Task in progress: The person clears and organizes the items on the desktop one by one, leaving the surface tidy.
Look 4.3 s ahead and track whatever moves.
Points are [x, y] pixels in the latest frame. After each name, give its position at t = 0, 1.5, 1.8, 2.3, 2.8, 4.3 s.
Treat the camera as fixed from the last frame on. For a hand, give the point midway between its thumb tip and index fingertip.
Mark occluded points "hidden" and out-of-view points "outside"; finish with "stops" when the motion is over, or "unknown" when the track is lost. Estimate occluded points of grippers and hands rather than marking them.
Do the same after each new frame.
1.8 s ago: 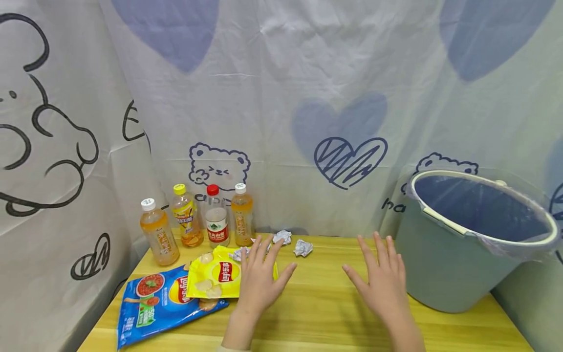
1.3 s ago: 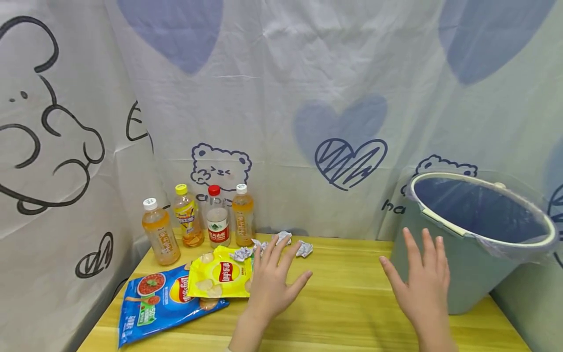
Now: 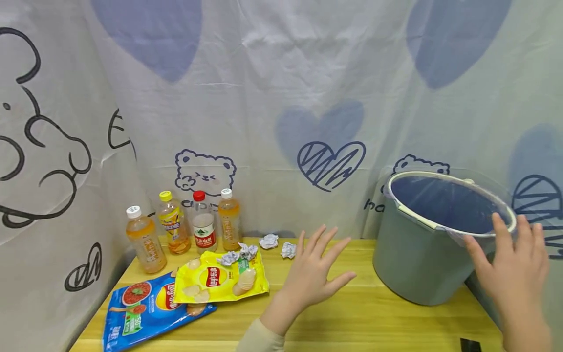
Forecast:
gray-blue trash bin with white rim: [438, 239] [438, 239] [438, 239] [435, 238] hidden [405, 241]
left hand: [346, 252] [405, 193] [407, 195] unknown
right hand: [472, 222] [488, 209] stops

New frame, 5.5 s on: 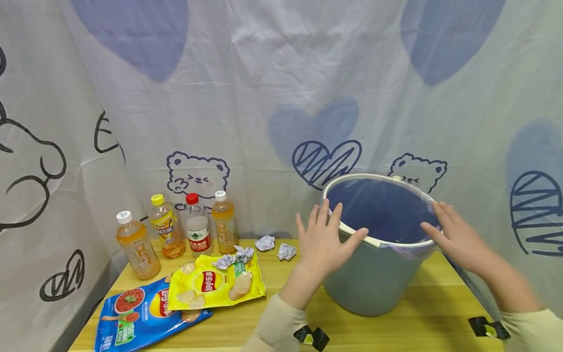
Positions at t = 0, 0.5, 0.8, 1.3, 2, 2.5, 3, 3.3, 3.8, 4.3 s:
gray-blue trash bin with white rim: [376, 245] [365, 245] stops
left hand: [348, 213] [336, 214] unknown
right hand: [419, 210] [406, 210] [404, 211] [399, 204] [382, 194] stops

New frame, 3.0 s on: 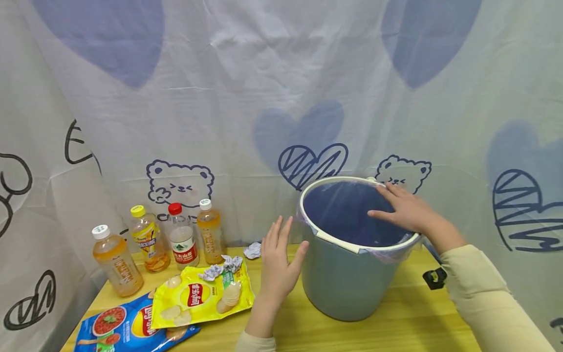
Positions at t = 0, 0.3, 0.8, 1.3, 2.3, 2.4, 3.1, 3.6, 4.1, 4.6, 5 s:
crumpled white paper ball: [273, 259] [273, 259] [273, 259] [273, 259] [274, 263] [273, 264] [267, 263] [259, 252] [259, 241] [263, 234] [268, 230]
left hand: [297, 228] [283, 230] [275, 244] [280, 251] [274, 259] [273, 259] [267, 257] [260, 249] [259, 239] [263, 233] [267, 232]

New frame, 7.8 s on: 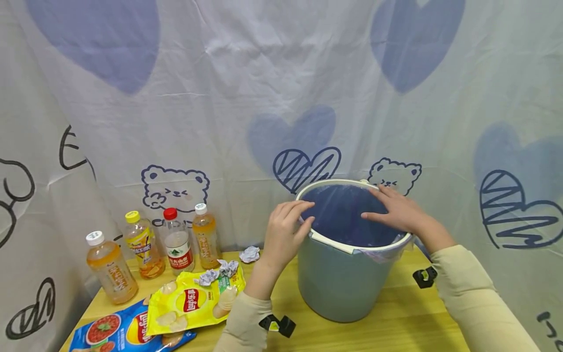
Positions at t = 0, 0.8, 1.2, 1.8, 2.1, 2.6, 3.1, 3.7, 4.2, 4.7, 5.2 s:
left hand: [310, 209] [304, 211] [293, 214] [270, 223] [259, 227] [245, 232] [227, 238] [214, 255] [214, 265] [215, 271] [214, 269]

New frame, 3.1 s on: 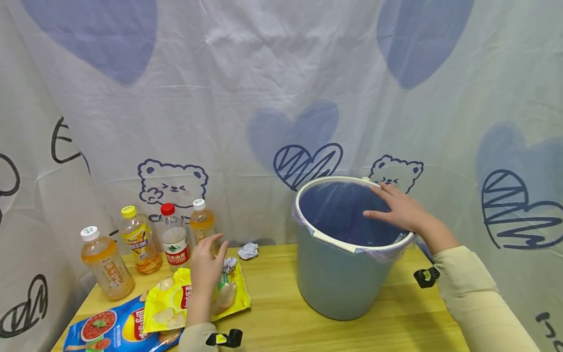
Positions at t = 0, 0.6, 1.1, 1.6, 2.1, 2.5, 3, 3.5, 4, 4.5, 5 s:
crumpled white paper ball: [207, 276] [207, 276] [207, 276] [211, 273] [210, 271] [211, 268] [217, 257] [225, 252] [237, 251] [258, 249] [275, 246]
left hand: [225, 235] [212, 252] [212, 261] [213, 268] [212, 266] [212, 259] [220, 249] [228, 243] [239, 242] [259, 242] [273, 240]

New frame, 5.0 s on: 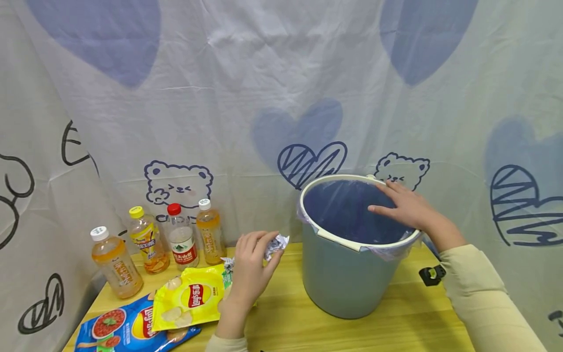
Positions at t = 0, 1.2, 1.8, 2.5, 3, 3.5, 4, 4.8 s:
crumpled white paper ball: [278, 243] [292, 218] [303, 197] [322, 190] [327, 192] [330, 197] [331, 229] hidden
left hand: [278, 239] [289, 215] [299, 195] [318, 189] [323, 191] stops

